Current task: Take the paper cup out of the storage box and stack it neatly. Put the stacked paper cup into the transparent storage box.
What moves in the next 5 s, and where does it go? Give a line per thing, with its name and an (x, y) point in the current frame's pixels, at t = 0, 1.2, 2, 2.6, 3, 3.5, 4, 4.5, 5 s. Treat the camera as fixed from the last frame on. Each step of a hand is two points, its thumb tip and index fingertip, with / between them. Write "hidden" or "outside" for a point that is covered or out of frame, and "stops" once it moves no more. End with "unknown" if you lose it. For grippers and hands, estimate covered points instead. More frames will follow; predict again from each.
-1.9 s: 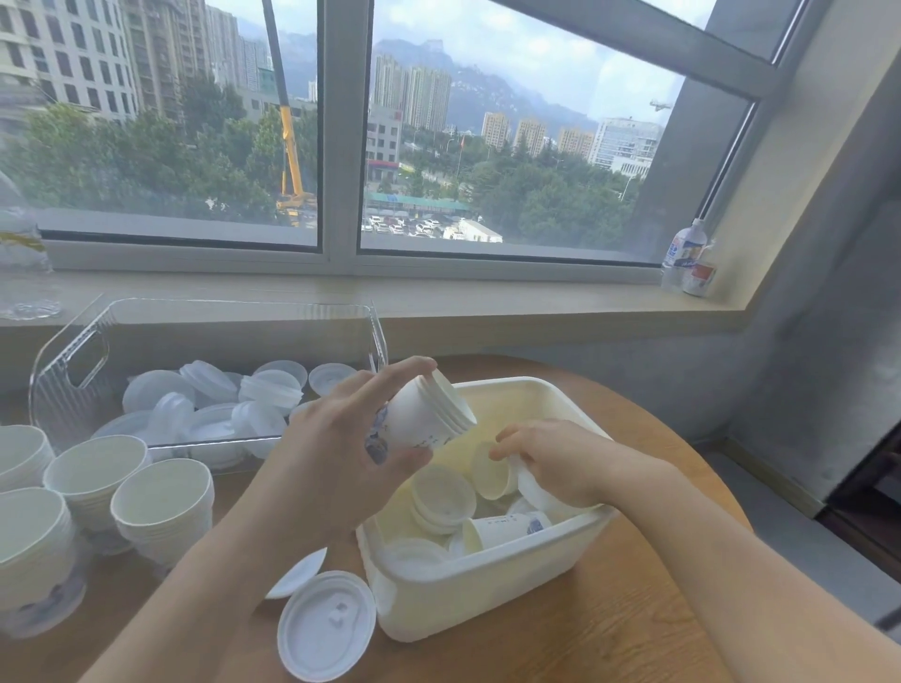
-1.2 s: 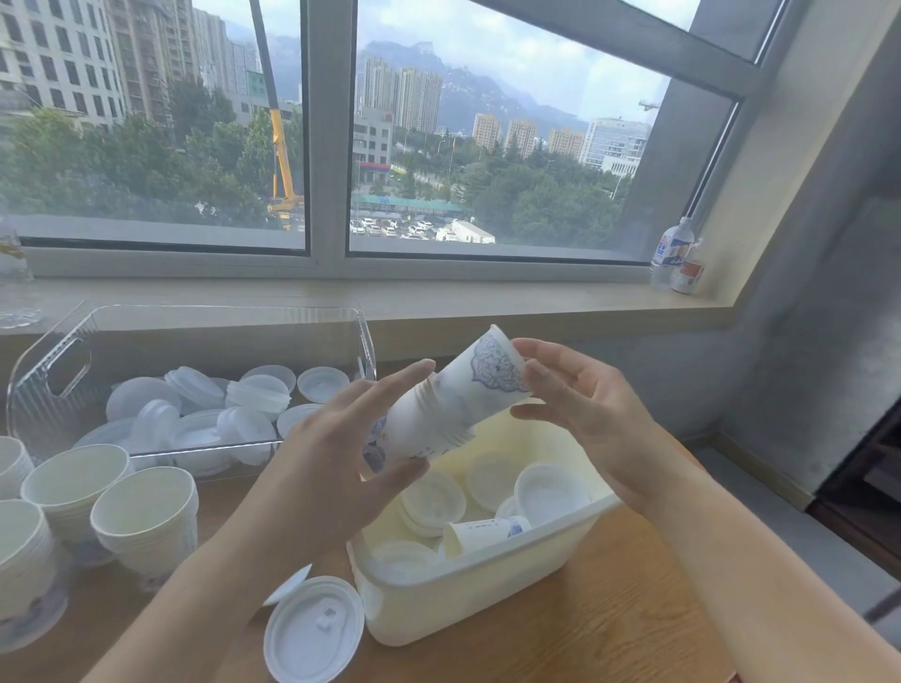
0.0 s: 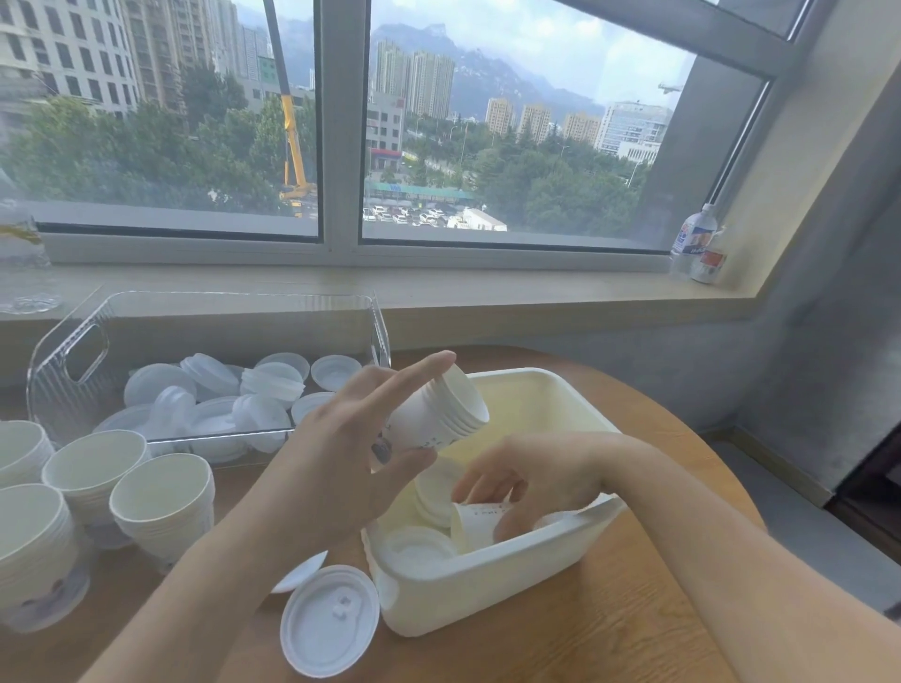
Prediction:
stack of paper cups: (429, 415) (411, 471) (53, 648) (47, 632) stops
paper cup with blue print: (486, 527) (456, 396) hidden hidden hidden hidden hidden hidden hidden
cream plastic storage box: (490, 507) (490, 507) (490, 507) (490, 507) (490, 507) (562, 463) (543, 420) (480, 356) (524, 342)
transparent storage box: (211, 377) (211, 377) (211, 377) (211, 377) (211, 377) (211, 377) (211, 377) (211, 377) (244, 371)
left hand: (430, 449)/(447, 356) (439, 515)/(413, 356) (105, 673)/outside (132, 590)/outside (474, 527)/(389, 447) (474, 548)/(428, 455) (457, 425)/(420, 386) (321, 438)/(295, 391) (281, 458)/(273, 408)
right hand: (496, 533)/(455, 492) (475, 420)/(463, 351) (163, 622)/(162, 505) (286, 557)/(268, 466) (552, 454)/(556, 393) (608, 508)/(599, 462) (550, 441)/(530, 446) (476, 351)/(471, 368) (357, 433)/(342, 426)

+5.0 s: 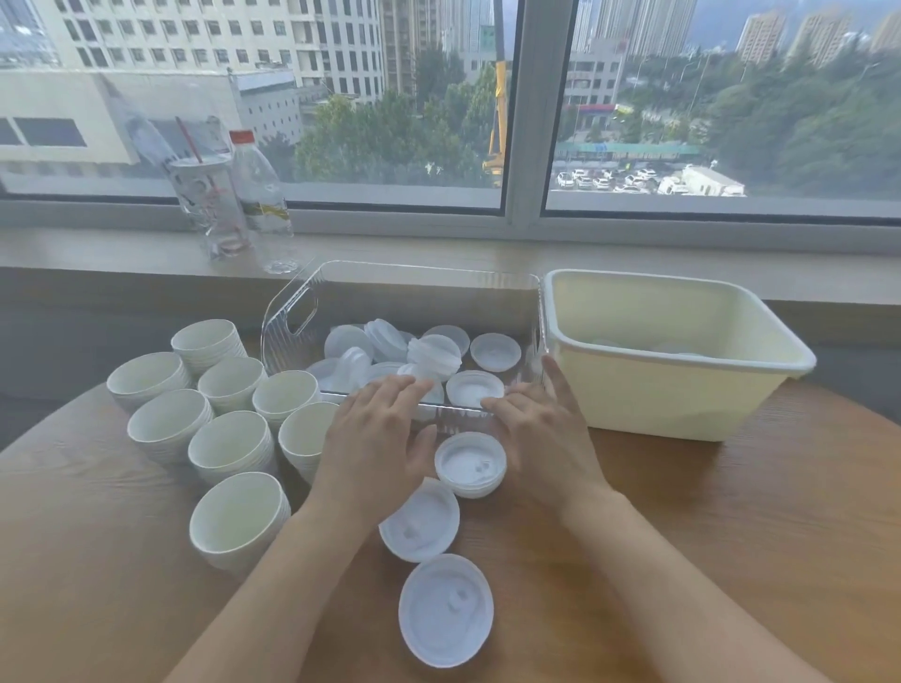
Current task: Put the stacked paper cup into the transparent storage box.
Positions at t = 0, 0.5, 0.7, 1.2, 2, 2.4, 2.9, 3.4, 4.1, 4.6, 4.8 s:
transparent storage box: (405, 345) (455, 353) (481, 356) (495, 358) stops
bunch of white plastic lids: (408, 362) (408, 362) (408, 362) (408, 362) (464, 381) (471, 384) (531, 378) (538, 383) stops
left hand: (427, 434)/(426, 384) (428, 433)/(427, 388) (429, 431)/(428, 384) (435, 429)/(432, 381) (435, 422)/(420, 382) (434, 425)/(419, 381) (433, 424)/(427, 389) (457, 413)/(446, 380) (499, 385)/(500, 349) (463, 389)/(440, 350) (476, 402)/(461, 373)
right hand: (504, 424)/(490, 413) (554, 426)/(544, 425) (576, 425)/(568, 422) (528, 392)/(526, 365) (420, 387)/(416, 345) (422, 384)/(424, 369) (527, 337)/(517, 327) (538, 399)/(541, 348) (554, 421)/(547, 392) (554, 422)/(541, 395) (554, 425)/(539, 398)

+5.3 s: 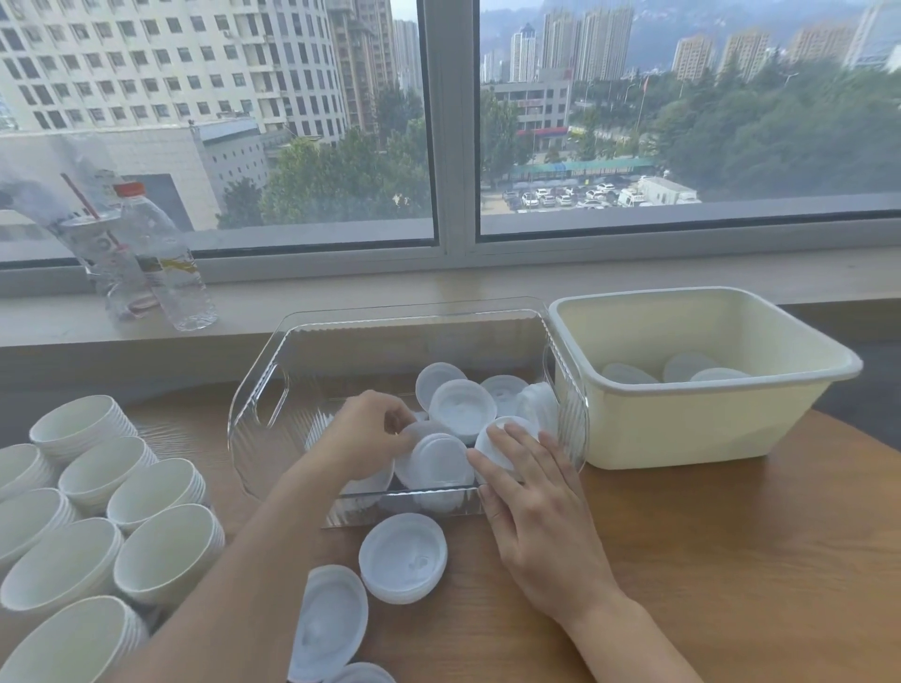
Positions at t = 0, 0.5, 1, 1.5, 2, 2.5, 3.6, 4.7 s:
stack of paper cups: (77, 648) (77, 648) (77, 648) (77, 648) (77, 648) (83, 682) (230, 529) (323, 407)
bunch of white plastic lids: (465, 430) (495, 409) (476, 433) stops
stack of paper cups: (172, 558) (172, 558) (172, 558) (172, 558) (172, 558) (192, 559) (309, 388) (255, 400)
left hand: (416, 434)/(415, 439) (504, 373)/(503, 361) (419, 413)/(427, 390) (393, 438)/(400, 404) (133, 681)/(66, 588) outside/(26, 628) (256, 539)/(191, 483) (254, 529)/(208, 469)
right hand: (486, 481)/(469, 450) (499, 483)/(483, 443) (493, 484)/(479, 445) (449, 503)/(444, 456) (199, 595)/(188, 534) (176, 600)/(220, 565) (302, 395)/(327, 369) (312, 420)/(350, 351)

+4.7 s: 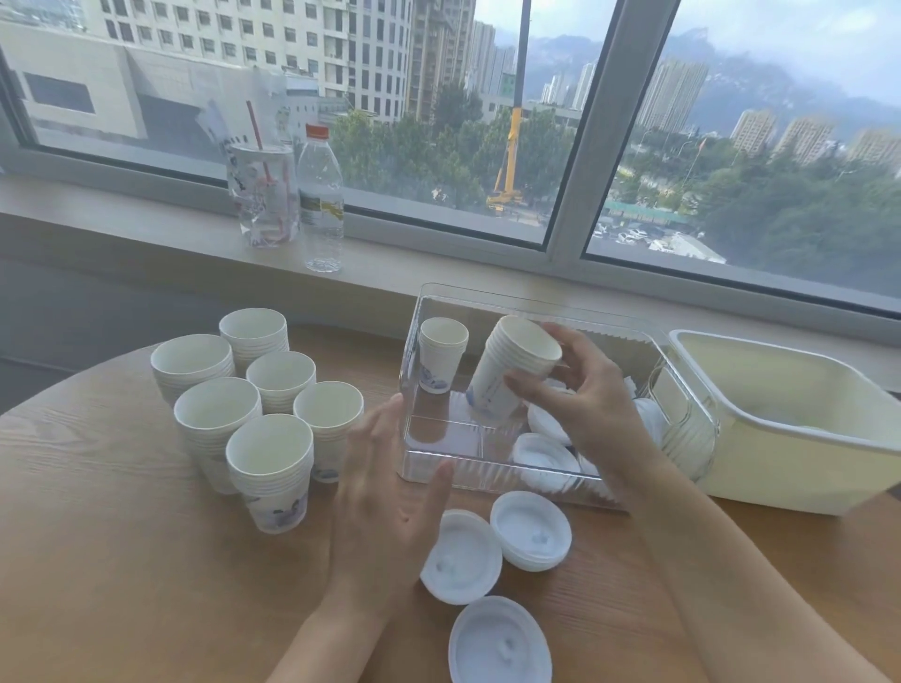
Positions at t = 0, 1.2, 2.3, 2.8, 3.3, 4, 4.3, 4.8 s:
stack of paper cups: (510, 370) (490, 344) stops
stack of paper cups: (329, 427) (329, 427) (360, 422) (468, 386) (435, 384) stops
stack of paper cups: (273, 472) (273, 472) (269, 469) (352, 405) (356, 410) (412, 416) (497, 360) (496, 386)
left hand: (445, 458)/(403, 398) (433, 478)/(393, 418) (305, 497)/(238, 443) (379, 418)/(319, 378) (378, 424)/(326, 379) (426, 442)/(382, 396) (423, 445)/(379, 383) (431, 455)/(395, 387)
right hand: (505, 379)/(534, 328) (492, 353)/(529, 317) (386, 436)/(389, 430) (500, 385)/(484, 385) (454, 374)/(439, 377) (421, 421)/(425, 340) (512, 354)/(517, 317) (481, 389)/(516, 347)

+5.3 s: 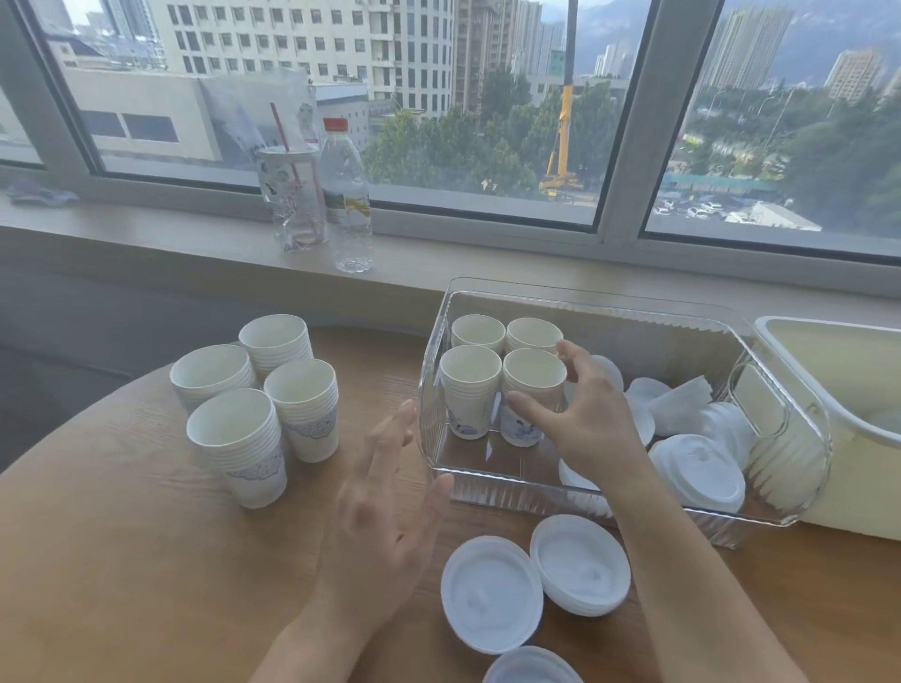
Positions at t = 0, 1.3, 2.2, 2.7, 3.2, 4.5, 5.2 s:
stack of paper cups: (306, 408) (302, 405) (499, 284) (477, 321) stops
stack of paper cups: (241, 446) (189, 438) (373, 393) (376, 389) (462, 403) (536, 322) (538, 324)
stack of paper cups: (213, 377) (213, 377) (213, 377) (213, 377) (213, 377) (213, 377) (210, 397)
left hand: (445, 473)/(413, 403) (231, 458)/(141, 411) (392, 415)/(335, 350) (391, 409)/(350, 353) (476, 434)/(428, 367) (415, 431)/(411, 381) (264, 419)/(172, 356)
right hand: (509, 395)/(555, 341) (277, 421)/(314, 336) (489, 295)/(524, 244) (473, 320)/(497, 273) (461, 420)/(481, 330) (520, 326)/(562, 276) (270, 385)/(311, 304)

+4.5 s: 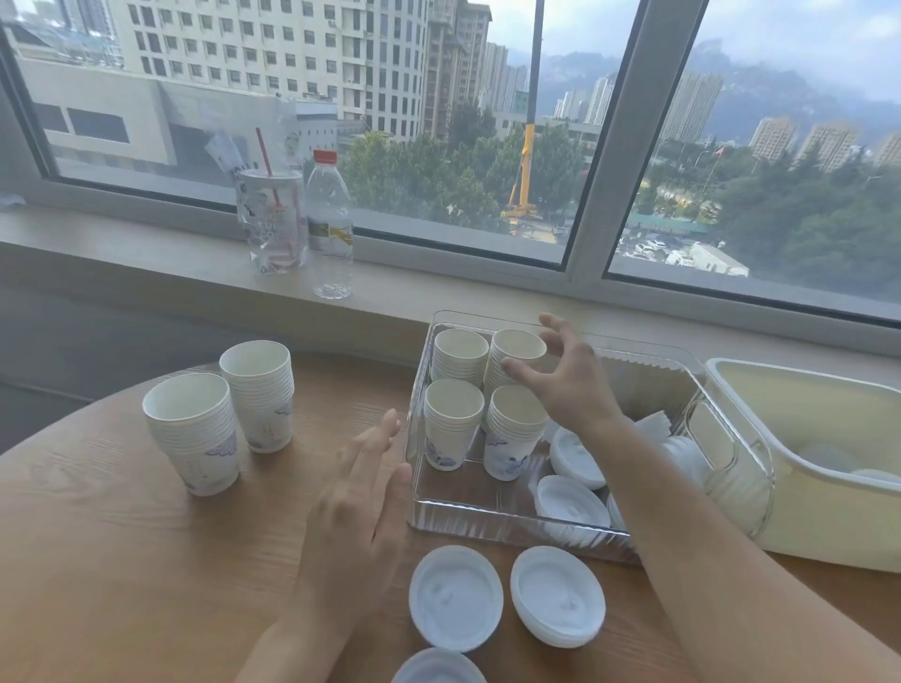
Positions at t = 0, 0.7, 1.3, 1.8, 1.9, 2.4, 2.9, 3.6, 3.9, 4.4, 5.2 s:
stack of paper cups: (196, 432) (172, 430) (134, 422) (281, 455) (318, 464) (393, 482) (431, 491) (554, 443) (522, 471) (536, 474) (536, 474)
stack of paper cups: (260, 394) (260, 394) (247, 379) (477, 373) (491, 402) (455, 460) (465, 464) stops
left hand: (402, 466)/(397, 415) (242, 452)/(146, 386) (193, 438)/(74, 391) (313, 481)/(232, 397) (352, 492)/(269, 401) (421, 519)/(340, 425) (451, 531)/(380, 435) (440, 515)/(397, 436) (440, 517)/(399, 437) (410, 496)/(395, 427) (450, 618)/(412, 491)
right hand: (501, 362)/(539, 315) (251, 417)/(297, 335) (229, 408)/(277, 324) (468, 403)/(537, 321) (479, 430)/(548, 349) (430, 486)/(477, 406) (483, 484)/(499, 392) (559, 453)/(578, 381) (512, 487)/(532, 410) (620, 518)/(649, 459) (555, 634)/(566, 536)

